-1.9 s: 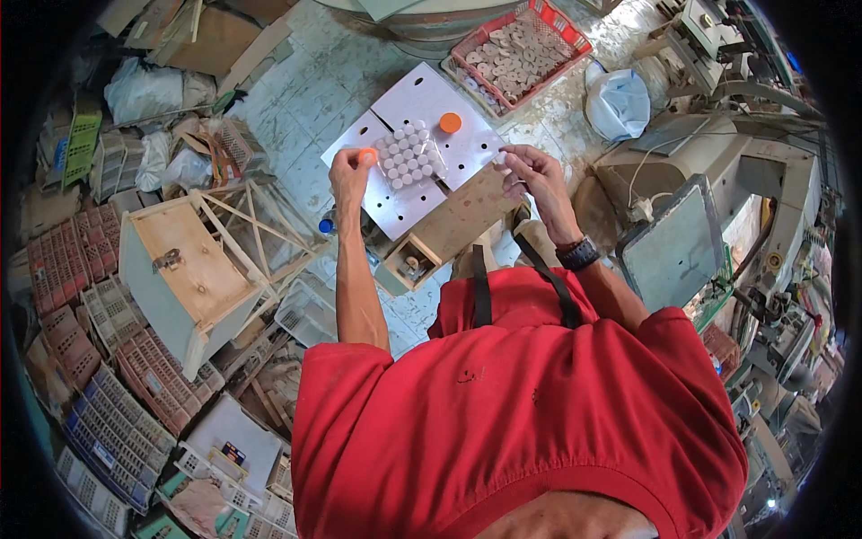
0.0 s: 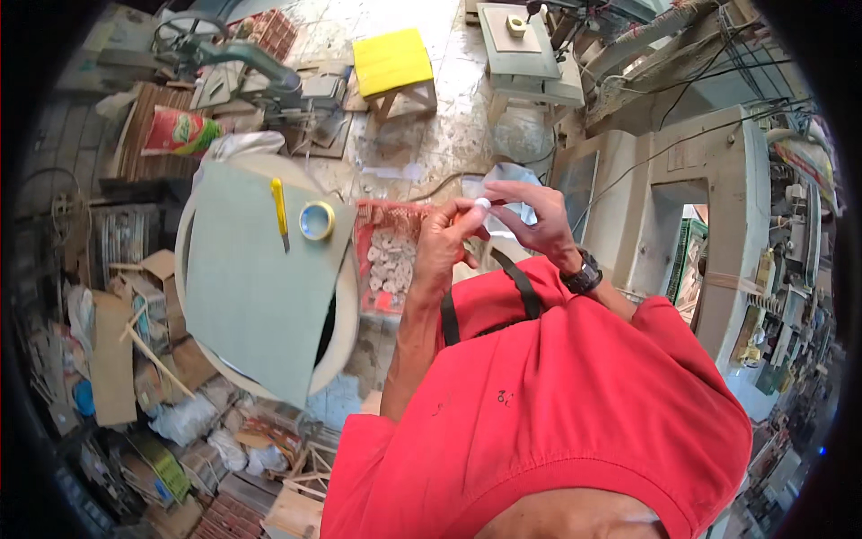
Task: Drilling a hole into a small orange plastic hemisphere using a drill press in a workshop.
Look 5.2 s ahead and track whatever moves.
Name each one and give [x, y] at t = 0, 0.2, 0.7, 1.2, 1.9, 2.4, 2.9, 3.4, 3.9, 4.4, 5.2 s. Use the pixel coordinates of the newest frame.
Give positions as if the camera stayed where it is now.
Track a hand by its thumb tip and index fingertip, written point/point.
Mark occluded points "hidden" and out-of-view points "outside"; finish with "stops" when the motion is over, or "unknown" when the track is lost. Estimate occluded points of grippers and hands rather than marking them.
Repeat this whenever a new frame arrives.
orange hemisphere with white center: hidden hidden hidden hidden outside outside [486, 8] [466, 2] [462, 18] hidden hidden
plain orange hemisphere: hidden hidden hidden outside outside outside [498, 8] outside [479, 19] [529, 29] [528, 32]
left hand: [478, 211]/[484, 210] [457, 143]/[464, 142] [444, 42]/[448, 39] outside outside outside [495, 11]/[504, 4] outside/[487, 0] [480, 15]/[488, 20] [522, 34]/[535, 28] [520, 34]/[535, 36]
right hand: [495, 212]/[489, 193] [511, 155]/[505, 122] [452, 33]/[450, 35] outside [562, 3]/[587, 28] [535, 8]/[568, 30] [542, 12]/outside [557, 2]/outside outside outside outside

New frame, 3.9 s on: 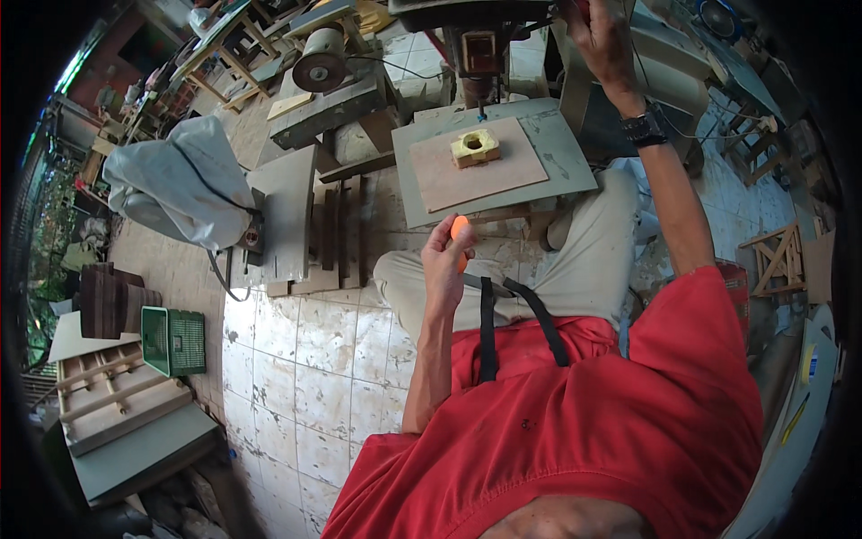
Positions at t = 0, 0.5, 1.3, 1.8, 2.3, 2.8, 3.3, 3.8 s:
orange hemisphere with white center: [461, 261] hidden hidden hidden [570, 161] stops
plain orange hemisphere: [461, 228] [465, 144] [474, 144] [479, 141] [479, 141] [482, 141] [488, 141] [474, 141]
drill press feed handle with red knobs: [572, 11] [557, 16] [562, 26] [577, 37] [579, 32] [571, 31] [547, 74] [539, 77]
left hand: [457, 224]/[455, 213] [476, 157]/[458, 134] [486, 155]/[473, 137] [552, 186]/[547, 177] [563, 175]/[547, 157] [497, 156]/[473, 132] [499, 149]/[481, 134] [488, 147]/[472, 133]
right hand: outside [567, 5]/outside [576, 3]/outside [571, 0]/outside [574, 9]/outside outside [607, 88]/[639, 60] outside

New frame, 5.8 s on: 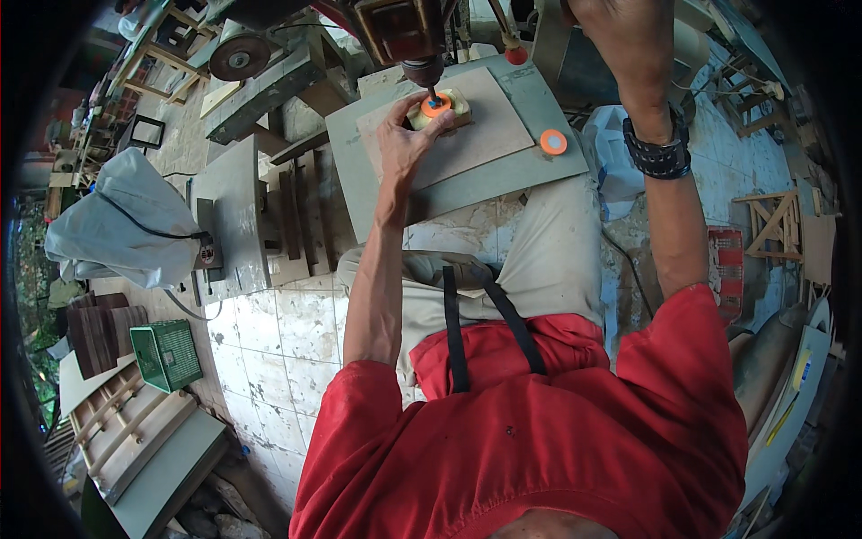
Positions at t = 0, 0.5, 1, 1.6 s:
drill press feed handle with red knobs: [505, 27] [530, 46] [517, 41] [535, 37]

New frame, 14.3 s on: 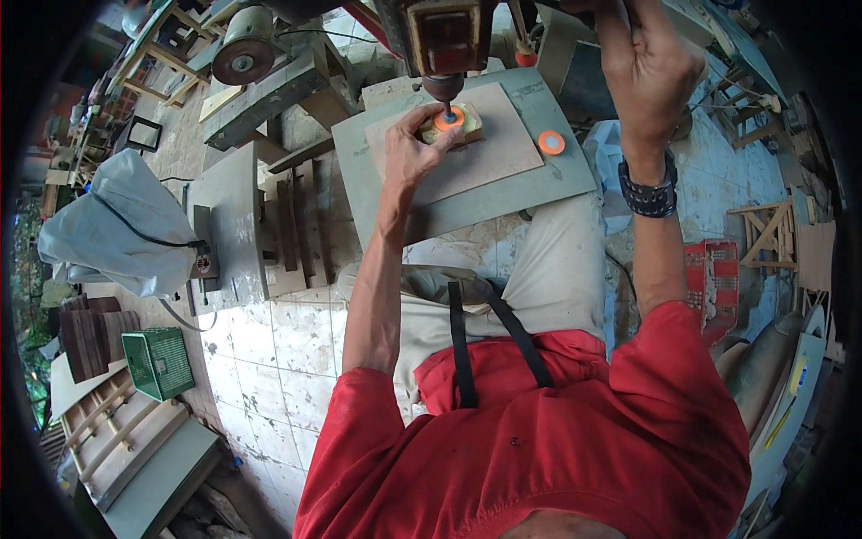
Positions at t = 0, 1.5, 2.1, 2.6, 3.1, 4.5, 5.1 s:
drill press feed handle with red knobs: [521, 32] [532, 49] [518, 24] [535, 39] [520, 22] hidden [520, 19]

